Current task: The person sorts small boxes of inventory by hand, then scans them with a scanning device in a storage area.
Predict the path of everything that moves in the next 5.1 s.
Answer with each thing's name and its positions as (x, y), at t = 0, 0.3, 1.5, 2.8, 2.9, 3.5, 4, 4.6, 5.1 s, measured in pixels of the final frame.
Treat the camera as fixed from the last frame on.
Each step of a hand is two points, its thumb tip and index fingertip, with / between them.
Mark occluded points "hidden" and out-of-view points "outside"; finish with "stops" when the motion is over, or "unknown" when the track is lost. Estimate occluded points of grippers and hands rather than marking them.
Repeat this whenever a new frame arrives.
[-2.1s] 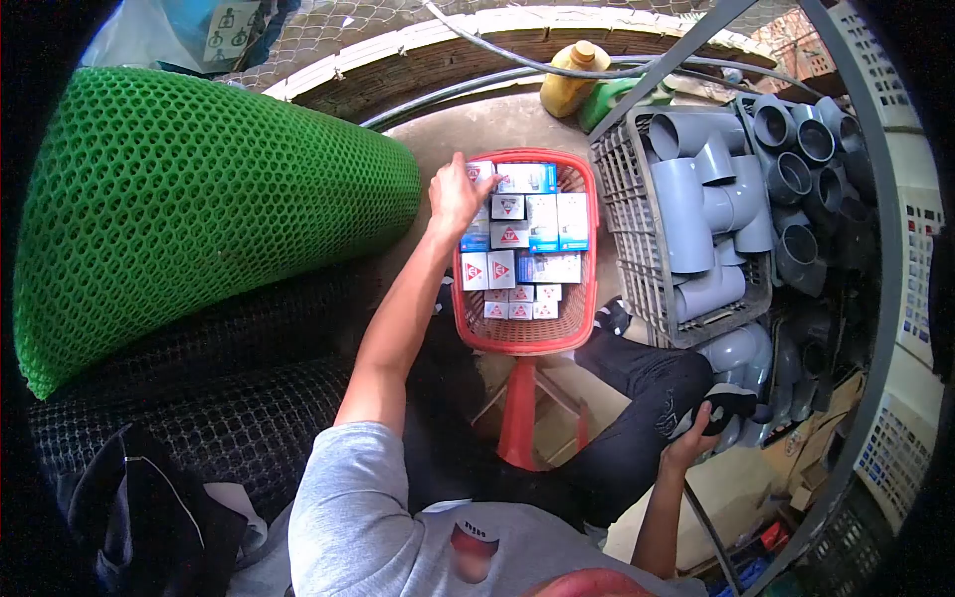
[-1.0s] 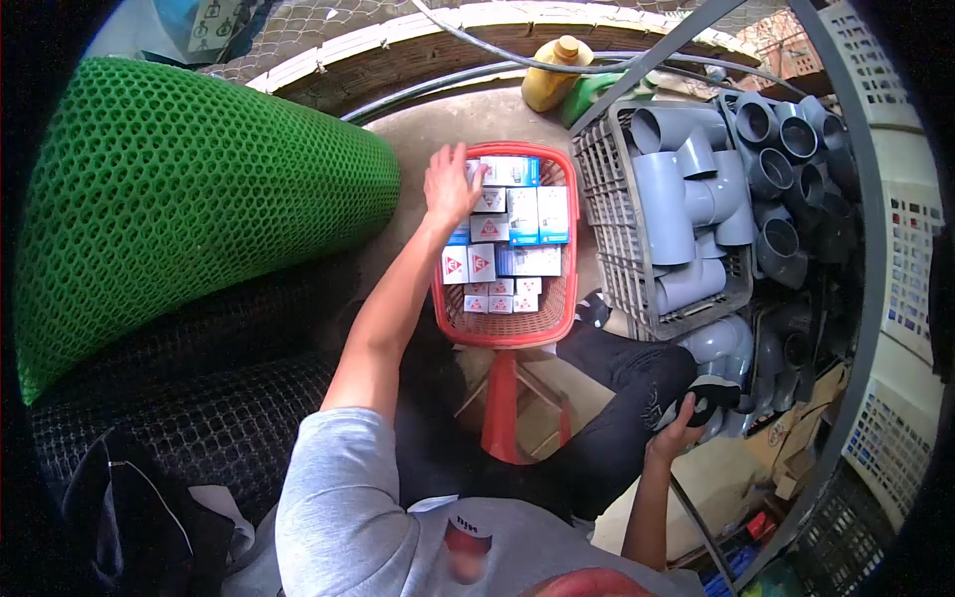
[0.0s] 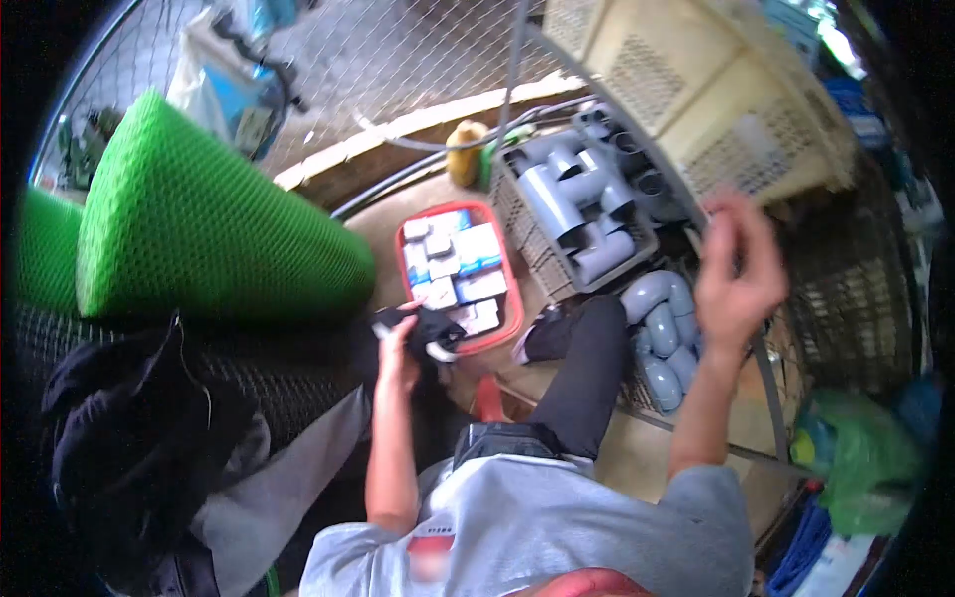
black cloth with grey stripe: (425, 331) (370, 310) (378, 312) (548, 359) (560, 366) (525, 326) (508, 322) (548, 318) (546, 325)
white and blue product box: hidden hidden outside (532, 312) (551, 313) (542, 355) (546, 317) (541, 356) (570, 329)
left hand: (413, 318)/(418, 304) (328, 303)/(358, 283) (343, 304)/(363, 287) (549, 399)/(538, 347) (549, 406)/(549, 360) (530, 344)/(526, 294) (531, 337)/(519, 304) (554, 333)/(549, 273) (560, 333)/(575, 297)
right hand: (718, 217)/(720, 196) (790, 27)/(781, 5) outside (578, 343)/(541, 328) (589, 336)/(552, 316) (543, 345)/(556, 304) (552, 336)/(579, 286) (559, 326)/(543, 297) (564, 325)/(550, 291)

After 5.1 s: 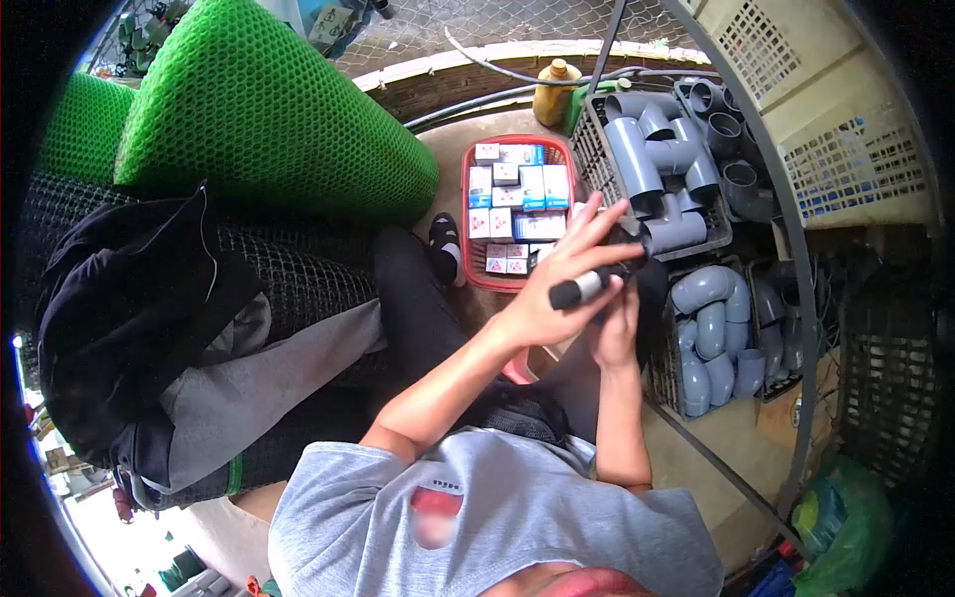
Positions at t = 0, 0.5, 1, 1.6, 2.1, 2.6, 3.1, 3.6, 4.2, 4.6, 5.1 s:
black cloth with grey stripe: (600, 272) (588, 268) (574, 279) (474, 227) (461, 216) (462, 218) (463, 215) (465, 211) (466, 218) stops
white and blue product box: (626, 287) (666, 265) (638, 235) (533, 225) (535, 179) (532, 174) (514, 147) stops
left hand: (614, 286)/(641, 249) (598, 247)/(605, 225) (576, 269)/(590, 276) (477, 222)/(480, 214) (464, 215)/(467, 208) (465, 218)/(467, 216) (466, 219)/(468, 212) (469, 212)/(471, 205) (476, 212)/(477, 211) (465, 215)/(464, 216) (464, 218)/(466, 224)
right hand: (619, 280)/(613, 240) (629, 267)/(727, 268) (607, 245)/(691, 239) (546, 242)/(534, 210) (525, 194)/(552, 167) (524, 191)/(548, 158) (531, 161)/(515, 135) (553, 76)/(533, 46) unknown

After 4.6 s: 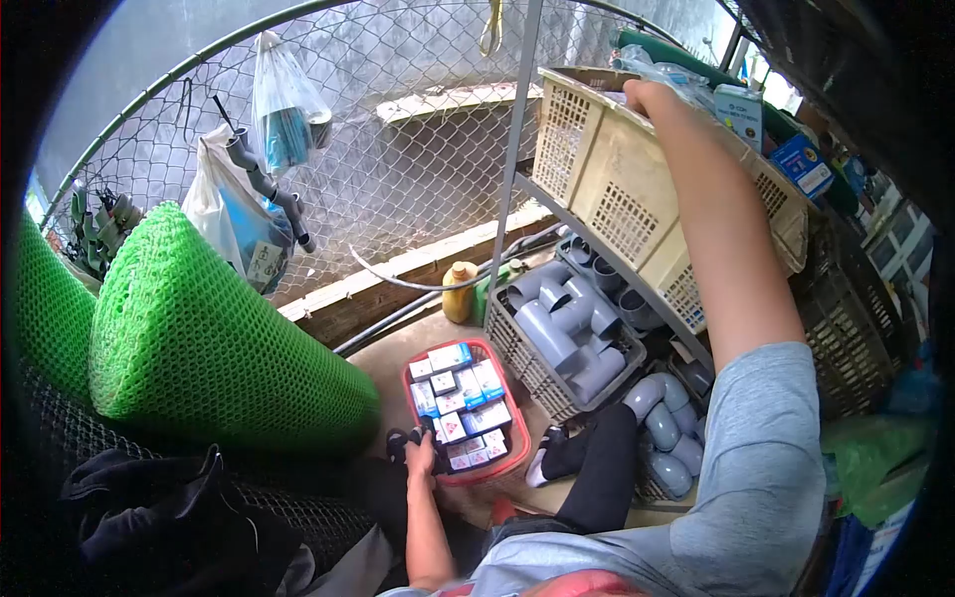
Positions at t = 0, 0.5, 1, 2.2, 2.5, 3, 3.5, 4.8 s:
black cloth with grey stripe: (422, 442) (428, 439) (424, 442) (500, 416) (507, 460) (564, 465) (545, 462) (519, 436)
white and blue product box: hidden hidden hidden (530, 442) (535, 424) (541, 422) (555, 438) (548, 471)
left hand: (428, 432)/(425, 432) (430, 437)/(433, 440) (427, 437)/(430, 440) (513, 427)/(502, 384) (502, 451)/(505, 431) (555, 498)/(588, 457) (561, 474)/(569, 447) (533, 440)/(524, 427)
right hand: (629, 117)/(630, 102) (624, 91)/(635, 98) (623, 119)/(632, 108) (551, 426)/(523, 410) (563, 413)/(531, 411) (580, 432)/(547, 414) (584, 412)/(543, 401) (555, 443)/(554, 420)

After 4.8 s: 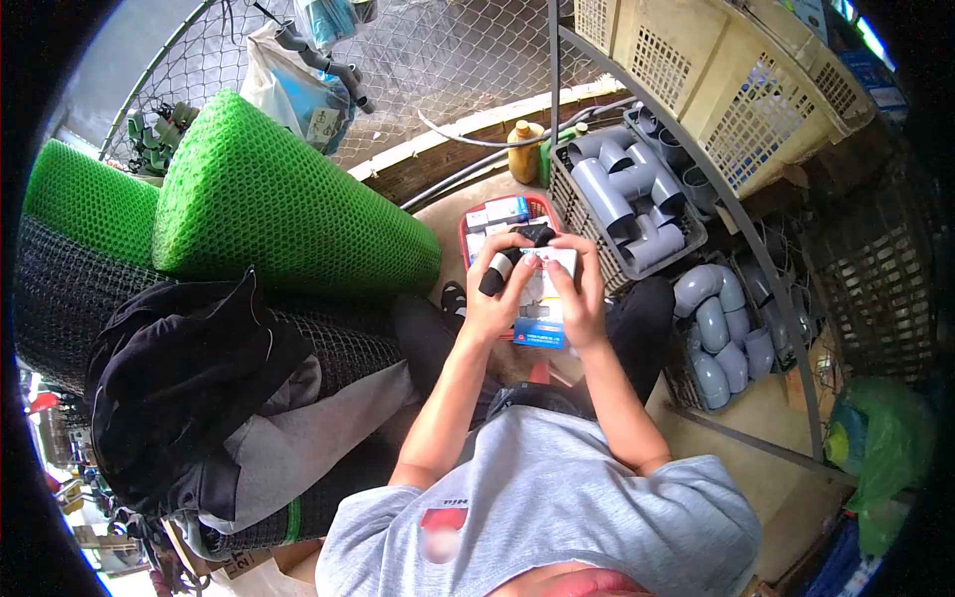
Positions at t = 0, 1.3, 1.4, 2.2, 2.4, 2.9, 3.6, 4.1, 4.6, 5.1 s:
black cloth with grey stripe: (516, 251) (547, 255) (556, 282) (498, 294) (511, 282) (501, 327) hidden hidden (535, 276) (641, 280)
white and blue product box: (543, 297) (552, 305) (558, 266) (591, 247) (539, 252) (547, 324) (472, 246) stops
left hand: (530, 258)/(524, 243) (571, 300)/(590, 275) (574, 336)/(595, 313) (478, 275)/(489, 255) (537, 301)/(550, 255) (526, 340)/(514, 296) (481, 252)/(457, 251) (488, 260)/(463, 239) (534, 250)/(539, 244) outside
right hand: (554, 265)/(558, 242) (574, 275)/(538, 258) (593, 263)/(552, 252) (562, 269)/(636, 217) (522, 314)/(570, 234) (548, 324)/(555, 268) (552, 299)/(559, 286) (548, 283)/(553, 269) (561, 267)/(555, 261) (665, 294)/(656, 272)

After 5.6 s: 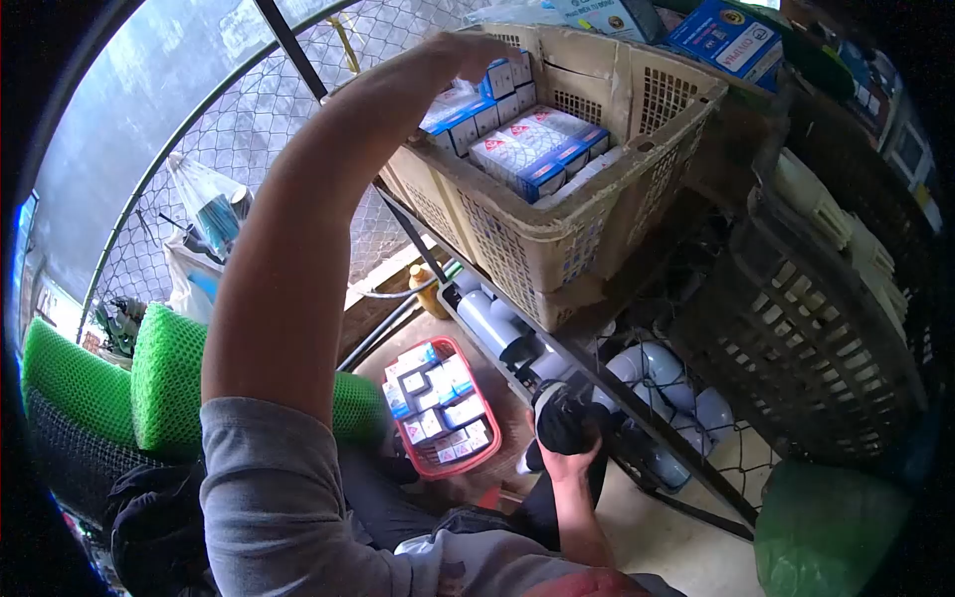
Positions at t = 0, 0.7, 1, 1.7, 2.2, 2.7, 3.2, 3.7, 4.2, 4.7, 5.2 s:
black cloth with grey stripe: (566, 418) (559, 416) (542, 413) (354, 448) (339, 487) (336, 471) (353, 451) (371, 457) (369, 453) (422, 483) (415, 460)
white and blue product box: (497, 72) (472, 59) (340, 39) (352, 418) (342, 447) (343, 446) (356, 465) (369, 470) (391, 474) (393, 481) (384, 465)
left hand: (473, 82)/(513, 55) (458, 66)/(488, 39) (345, 52)/(310, 28) (326, 433)/(337, 401) (335, 471)/(319, 436) (332, 467)/(323, 437) (364, 483)/(337, 435) (369, 482)/(340, 444) (395, 485)/(374, 446) (403, 507)/(391, 471) (388, 466)/(360, 447)
right hand: (596, 416)/(572, 392) (594, 414)/(565, 388) (576, 415)/(549, 385) (361, 479)/(346, 446) (344, 495)/(337, 458) (341, 483)/(326, 451) (360, 468)/(355, 431) (379, 471)/(372, 438) (377, 467)/(371, 431) (408, 451)/(402, 441) (415, 452)/(407, 438)

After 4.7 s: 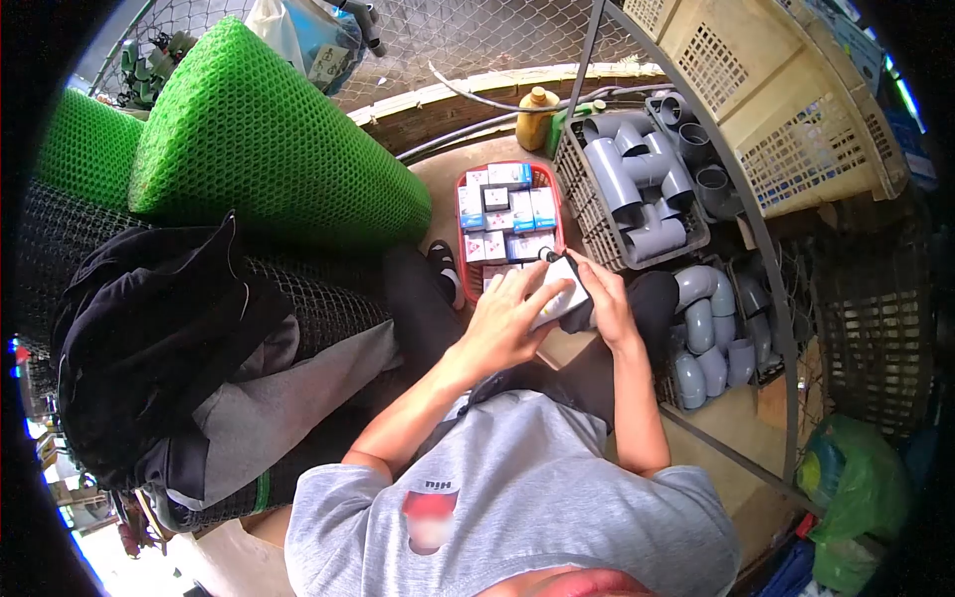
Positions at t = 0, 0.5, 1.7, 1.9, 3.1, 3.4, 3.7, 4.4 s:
black cloth with grey stripe: (576, 306) (566, 277) (588, 293) (606, 293) (602, 295) (606, 294) (614, 302) (639, 301)
white and blue product box: (552, 294) (537, 270) (532, 263) (528, 229) (544, 202) stops
left hand: (543, 330)/(564, 280) (543, 274)/(508, 240) (537, 258)/(519, 255) (538, 230)/(511, 225) (552, 222)/(526, 217) (544, 235)/(535, 235) (580, 86)/(581, 82) (775, 3)/(802, 24)
right hand: (582, 263)/(563, 250) (578, 268)/(560, 249) (607, 268)/(591, 269) (629, 269)/(613, 269) (621, 271)/(607, 273) (624, 275)/(610, 275) (638, 282)/(625, 277) (660, 290)/(650, 280)

